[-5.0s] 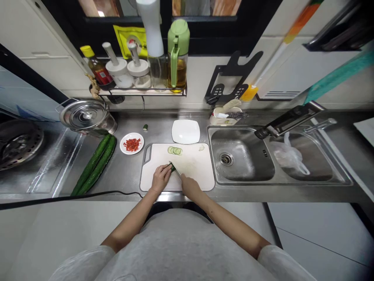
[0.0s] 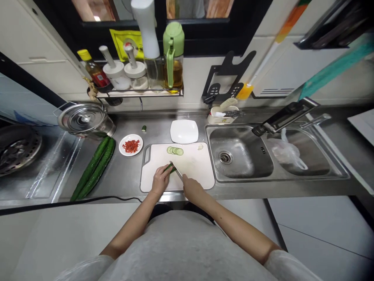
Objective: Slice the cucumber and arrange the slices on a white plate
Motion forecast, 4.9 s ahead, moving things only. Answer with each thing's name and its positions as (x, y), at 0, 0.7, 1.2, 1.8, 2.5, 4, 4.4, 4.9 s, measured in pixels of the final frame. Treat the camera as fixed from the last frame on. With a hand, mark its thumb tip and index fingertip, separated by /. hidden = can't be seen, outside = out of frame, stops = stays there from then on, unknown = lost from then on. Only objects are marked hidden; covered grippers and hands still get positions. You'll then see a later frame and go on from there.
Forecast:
kitchen knife with black handle: (182, 178) (182, 179) (181, 179) (181, 178) (180, 178) (198, 172) stops
round cucumber slice: hidden hidden hidden hidden hidden (181, 163) (181, 163) (183, 155)
left hand: (169, 172)/(173, 167) (169, 172)/(174, 167) (169, 172)/(174, 168) (169, 172)/(173, 167) (169, 172)/(173, 167) (179, 165)/(178, 159) (180, 163)/(180, 160) (179, 154)/(181, 153)
right hand: (188, 186)/(183, 181) (187, 185)/(183, 181) (187, 184)/(183, 181) (187, 184)/(182, 180) (186, 183)/(182, 179) (200, 174)/(195, 167) (200, 173)/(195, 167) (203, 174)/(199, 167)

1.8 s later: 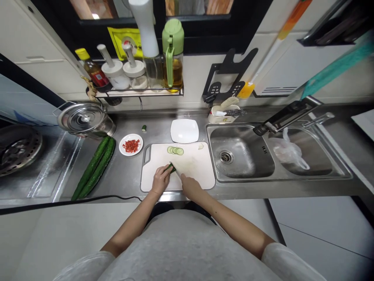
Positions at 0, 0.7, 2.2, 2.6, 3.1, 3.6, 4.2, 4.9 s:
kitchen knife with black handle: (181, 177) (180, 177) (198, 171) (198, 171) (200, 170) (203, 170) (203, 171) (187, 178)
round cucumber slice: hidden hidden (180, 163) (181, 162) (183, 154) stops
left hand: (169, 172)/(173, 167) (169, 171)/(173, 167) (179, 164)/(177, 158) (179, 163)/(179, 159) (179, 153)/(180, 153) (180, 149)/(181, 149) (170, 151)/(171, 149) (172, 176)/(174, 171)
right hand: (186, 183)/(182, 179) (186, 183)/(181, 179) (200, 173)/(195, 166) (200, 172)/(195, 166) (203, 173)/(198, 167) (204, 174)/(200, 167) (203, 174)/(201, 167) (187, 177)/(188, 179)

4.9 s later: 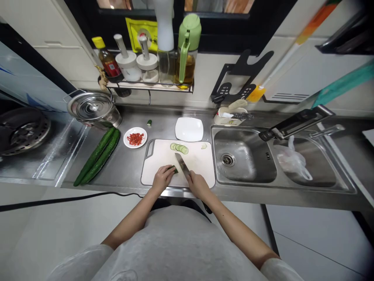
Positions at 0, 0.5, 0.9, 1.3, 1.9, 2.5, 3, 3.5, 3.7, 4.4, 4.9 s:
kitchen knife with black handle: (188, 176) (186, 175) (184, 175) (184, 177) (183, 175) (182, 176) (182, 176) (181, 176) (181, 176) (188, 175) (194, 172)
right hand: (188, 175)/(189, 177) (186, 175)/(187, 174) (186, 176)/(185, 175) (189, 181)/(185, 178) (188, 181)/(184, 177) (187, 181)/(183, 178) (187, 182)/(183, 179) (186, 181)/(183, 179) (186, 182)/(183, 179) (190, 177)/(188, 176) (197, 174)/(193, 168)

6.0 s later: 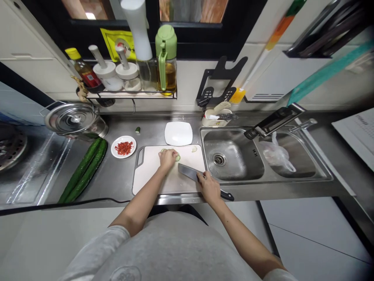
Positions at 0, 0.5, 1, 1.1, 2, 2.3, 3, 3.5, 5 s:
kitchen knife with black handle: (199, 177) (203, 178) (202, 178) (202, 177) (177, 183) (176, 182) (176, 184) (175, 184) (172, 183)
left hand: (177, 153)/(177, 155) (179, 152)/(179, 153) (177, 148)/(177, 150) (171, 145)/(172, 146) (161, 174)/(163, 170) (162, 176)/(164, 171) stops
right hand: (200, 181)/(198, 173) (204, 183)/(202, 176) (203, 182)/(202, 175) (203, 181)/(201, 175) (178, 182)/(178, 182) (177, 184)/(177, 184) (178, 187)/(178, 185) (178, 188)/(177, 185) (176, 188)/(174, 185)

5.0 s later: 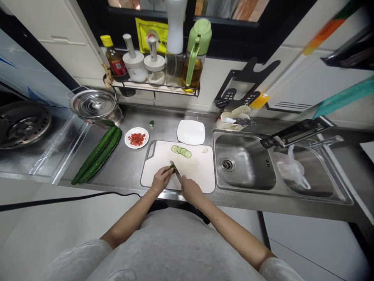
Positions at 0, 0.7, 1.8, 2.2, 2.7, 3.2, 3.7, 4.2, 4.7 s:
kitchen knife with black handle: (181, 180) (181, 180) (179, 180) (179, 180) (179, 180) (181, 180) (185, 182) (199, 183) (201, 180)
right hand: (185, 185)/(182, 182) (185, 186)/(182, 183) (184, 185)/(181, 182) (183, 184)/(180, 181) (183, 185)/(180, 182) (183, 184)/(182, 181) (187, 182)/(185, 181) (201, 186)/(196, 180) (200, 185)/(198, 175)

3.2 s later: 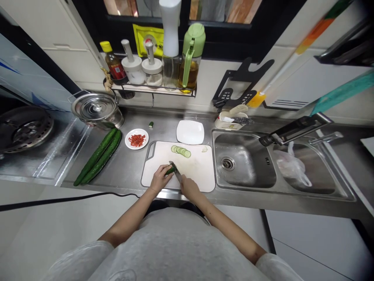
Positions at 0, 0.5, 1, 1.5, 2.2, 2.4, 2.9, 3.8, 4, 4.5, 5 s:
kitchen knife with black handle: (181, 180) (185, 181) (199, 182) (201, 179) stops
partly sliced cucumber piece: (170, 170) (169, 170) (169, 169) (169, 170) (151, 150) stops
round cucumber slice: hidden (179, 165) (179, 165) (179, 165) (179, 165) (179, 165) (179, 165) (179, 167) (177, 167) (171, 168) (171, 167)
left hand: (172, 173)/(173, 165) (170, 172)/(171, 165) (170, 173)/(171, 165) (170, 172)/(171, 165) (154, 150)/(150, 144) (154, 148)/(150, 143) (155, 150)/(150, 145) (177, 166)/(178, 164) (173, 166)/(175, 164) (169, 164)/(172, 164) (167, 166)/(168, 164)
right hand: (183, 183)/(182, 180) (187, 181)/(185, 180) (201, 185)/(196, 179) (200, 184)/(198, 174) (201, 182)/(197, 173) (200, 182)/(198, 172) (187, 169)/(187, 165) (181, 165)/(181, 163) (181, 166)/(179, 164) (212, 180)/(209, 177) (210, 182)/(206, 179)

